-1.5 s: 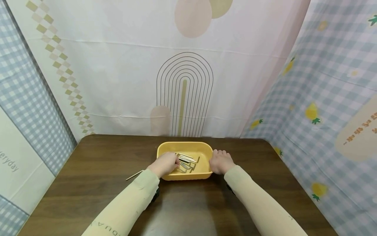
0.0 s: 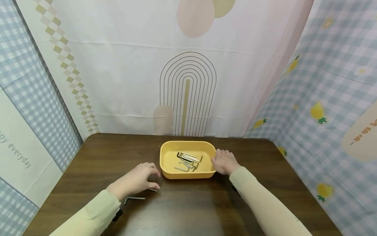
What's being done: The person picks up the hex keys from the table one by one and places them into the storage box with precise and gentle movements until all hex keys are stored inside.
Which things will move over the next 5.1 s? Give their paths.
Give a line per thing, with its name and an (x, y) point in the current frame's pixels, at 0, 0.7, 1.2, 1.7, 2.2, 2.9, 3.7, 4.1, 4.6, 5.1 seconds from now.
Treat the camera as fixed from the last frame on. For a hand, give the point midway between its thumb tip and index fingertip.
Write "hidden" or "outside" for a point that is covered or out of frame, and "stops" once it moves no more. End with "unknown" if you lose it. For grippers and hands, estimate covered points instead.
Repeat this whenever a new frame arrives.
metal hex key: (152, 190) (150, 189) (150, 189) (150, 189) (151, 172) (146, 150) (179, 154) (177, 161) stops
left hand: (161, 183) (148, 188) (148, 188) (148, 188) (150, 173) (150, 151) (179, 157) (178, 161) (182, 158) (167, 162)

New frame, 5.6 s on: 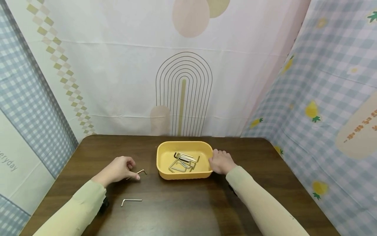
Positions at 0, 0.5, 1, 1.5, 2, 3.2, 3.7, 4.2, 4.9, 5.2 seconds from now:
gold hex key: (138, 172) (137, 172) (136, 171) (136, 171) (136, 165) (177, 156) (179, 158) (180, 163) stops
left hand: (139, 172) (134, 175) (134, 174) (133, 174) (134, 171) (178, 157) (179, 159) (180, 164) (181, 160) (178, 162)

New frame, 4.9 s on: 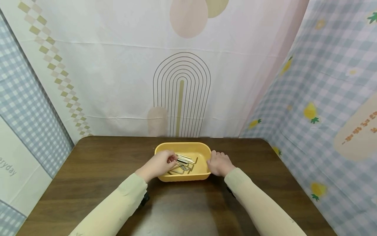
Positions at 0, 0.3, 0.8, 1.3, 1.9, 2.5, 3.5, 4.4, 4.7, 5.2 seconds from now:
silver hex key: (129, 203) (129, 203) (129, 203) (129, 203) (128, 202) (131, 200) (137, 194) (140, 184) (139, 165) (165, 154)
left hand: (178, 162) (175, 164) (161, 176) (149, 189) (138, 199) (136, 198) (141, 194) (140, 185) (142, 166) (167, 155)

